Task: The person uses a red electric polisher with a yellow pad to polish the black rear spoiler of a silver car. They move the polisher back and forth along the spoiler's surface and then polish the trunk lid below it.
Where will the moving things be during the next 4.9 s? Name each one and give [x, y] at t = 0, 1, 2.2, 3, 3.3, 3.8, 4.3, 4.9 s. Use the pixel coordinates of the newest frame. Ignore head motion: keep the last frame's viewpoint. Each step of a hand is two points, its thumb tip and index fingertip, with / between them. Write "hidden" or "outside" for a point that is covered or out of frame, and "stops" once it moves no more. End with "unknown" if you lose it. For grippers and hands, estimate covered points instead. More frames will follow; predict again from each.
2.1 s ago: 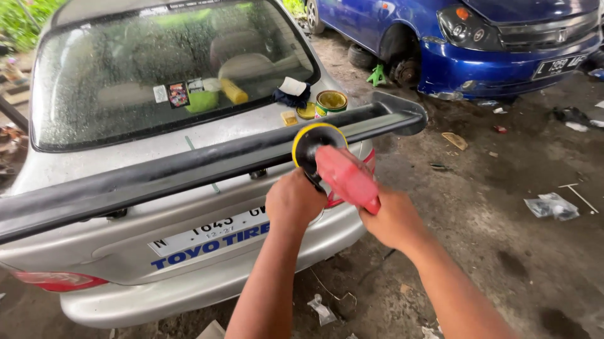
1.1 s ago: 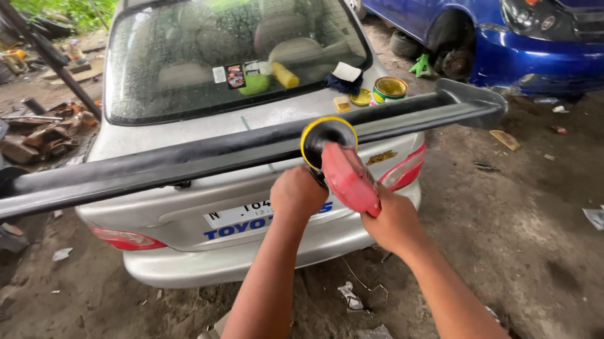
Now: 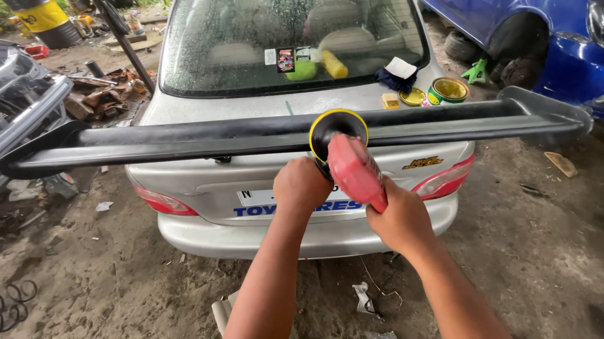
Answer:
red electric polisher with yellow pad: [350, 163] [327, 175] [316, 166] [336, 182] [313, 179] [350, 172] [387, 169] [412, 167]
left hand: [321, 175]/[315, 185] [299, 189]/[294, 200] [286, 183]/[287, 187] [307, 199]/[309, 206] [293, 197]/[293, 202] [324, 186]/[322, 193] [359, 186]/[357, 198] [382, 184]/[380, 196]
right hand: [373, 205]/[377, 189] [351, 218]/[354, 203] [341, 206]/[345, 199] [365, 219]/[362, 195] [347, 214]/[340, 193] [376, 210]/[375, 186] [419, 207]/[414, 183] [445, 206]/[441, 182]

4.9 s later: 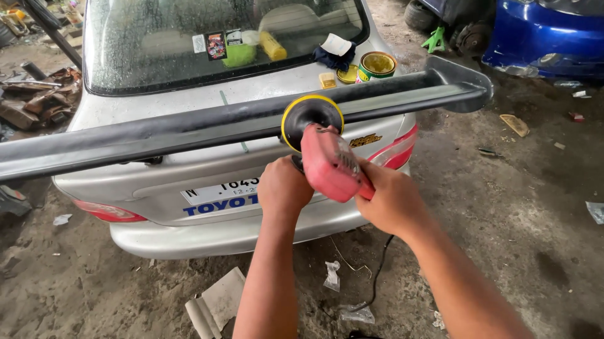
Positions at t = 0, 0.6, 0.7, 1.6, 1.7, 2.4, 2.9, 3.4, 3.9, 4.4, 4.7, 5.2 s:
red electric polisher with yellow pad: [325, 153] [351, 146] [349, 156] [403, 133] [403, 134] [405, 138] [426, 126] [440, 127] [465, 124] [440, 135] [408, 151] [367, 150]
left hand: [299, 173]/[297, 186] [324, 167]/[324, 177] [324, 178]/[326, 186] [381, 152]/[374, 161] [381, 151]/[372, 160] [384, 152]/[371, 165] [405, 144]/[392, 151] [421, 143]/[403, 150] [445, 140]/[427, 143] [418, 148]/[401, 156] [385, 162]/[372, 173] [340, 162]/[334, 172]
right hand: [359, 189]/[354, 164] [380, 183]/[377, 160] [386, 191]/[380, 168] [428, 171]/[433, 166] [425, 172]/[432, 168] [427, 181]/[427, 162] [441, 171]/[445, 165] [459, 169]/[464, 157] [482, 174]/[490, 172] [465, 180]/[469, 181] [428, 192]/[432, 178] [386, 190]/[390, 169]

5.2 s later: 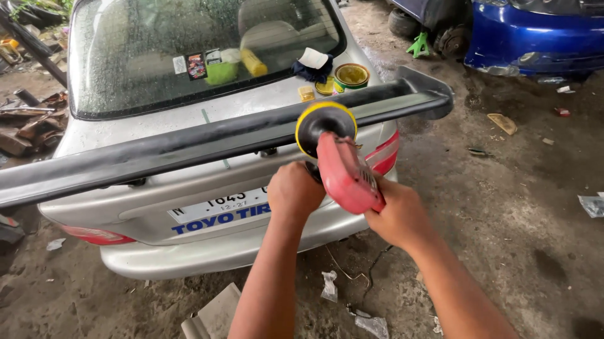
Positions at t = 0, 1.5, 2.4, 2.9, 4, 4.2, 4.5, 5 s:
red electric polisher with yellow pad: [341, 163] [263, 164] [243, 186] [215, 193] [165, 202] [159, 192] [150, 204] [154, 203]
left hand: [315, 177]/[310, 186] [238, 185]/[238, 196] [223, 207]/[226, 214] [196, 216]/[201, 223] [148, 222]/[151, 232] [140, 211]/[146, 224] [142, 228]/[137, 240] [147, 228]/[150, 235]
right hand: [362, 202]/[364, 180] [290, 197]/[291, 174] [278, 216]/[267, 192] [245, 223]/[238, 201] [191, 231]/[184, 211] [193, 222]/[187, 199] [182, 229]/[170, 207] [185, 228]/[173, 205]

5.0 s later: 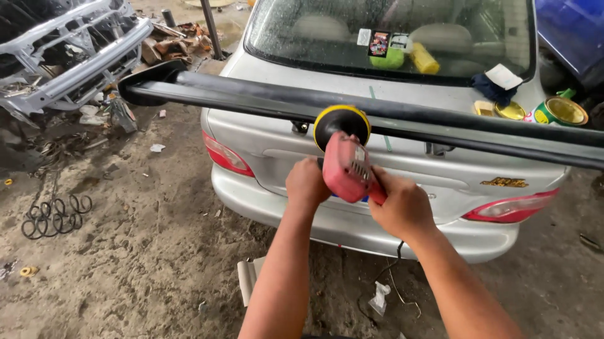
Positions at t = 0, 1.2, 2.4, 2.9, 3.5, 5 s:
red electric polisher with yellow pad: [345, 158] [294, 154] [272, 158] [265, 152] [261, 136] [190, 123]
left hand: [322, 177]/[321, 184] [271, 167]/[267, 173] [252, 169]/[249, 174] [245, 166]/[243, 171] [237, 152]/[238, 156] [169, 134]/[173, 141]
right hand: [371, 193]/[370, 168] [304, 189]/[310, 169] [280, 193]/[285, 175] [276, 187]/[280, 165] [278, 173]/[280, 150] [192, 159]/[199, 139]

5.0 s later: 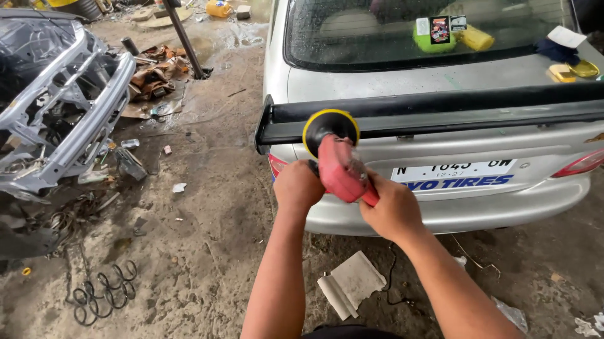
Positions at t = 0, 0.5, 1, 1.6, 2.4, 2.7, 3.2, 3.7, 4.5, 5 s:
red electric polisher with yellow pad: [340, 159] [300, 165] [305, 170] [358, 171] [457, 191] [465, 195] [457, 179] [447, 167] [455, 164] [456, 164]
left hand: [316, 177]/[313, 182] [280, 181]/[279, 187] [286, 187]/[284, 194] [339, 185]/[332, 193] [434, 203]/[432, 210] [440, 202]/[437, 211] [438, 191]/[431, 195] [424, 177]/[420, 184] [426, 175]/[423, 178] [429, 175]/[428, 180]
right hand: [362, 197]/[362, 174] [327, 200]/[326, 176] [332, 203]/[331, 183] [388, 203]/[387, 186] [507, 212]/[494, 186] [512, 218]/[500, 190] [484, 206]/[478, 182] [461, 194]/[463, 175] [469, 188]/[473, 181] [470, 189]/[473, 181]

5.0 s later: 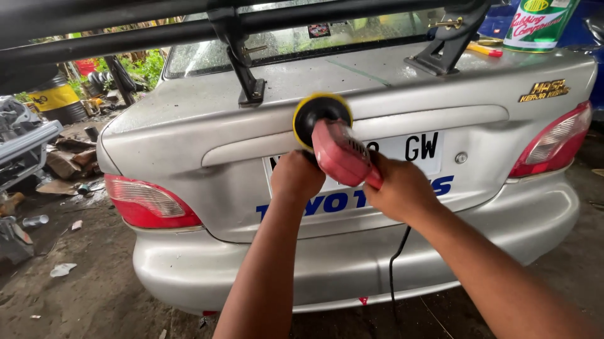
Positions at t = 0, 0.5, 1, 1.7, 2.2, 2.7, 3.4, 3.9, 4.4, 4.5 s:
red electric polisher with yellow pad: [336, 143] [348, 148] [368, 152] [368, 148] [370, 160] [394, 153] [441, 129] [456, 136] [461, 134] [467, 132]
left hand: [307, 169]/[309, 180] [319, 177]/[316, 186] [336, 179]/[336, 190] [335, 174]/[335, 185] [344, 181]/[343, 192] [373, 179]/[354, 171] [409, 150]/[392, 143] [418, 156]/[405, 152] [423, 154]/[410, 146] [427, 150]/[414, 143]
right hand: [366, 179]/[368, 166] [377, 182]/[379, 166] [398, 182]/[397, 166] [399, 180]/[398, 166] [399, 188]/[401, 176] [422, 186]/[426, 174] [467, 168]/[477, 162] [488, 173]/[491, 165] [492, 175]/[495, 159] [496, 172]/[500, 157]

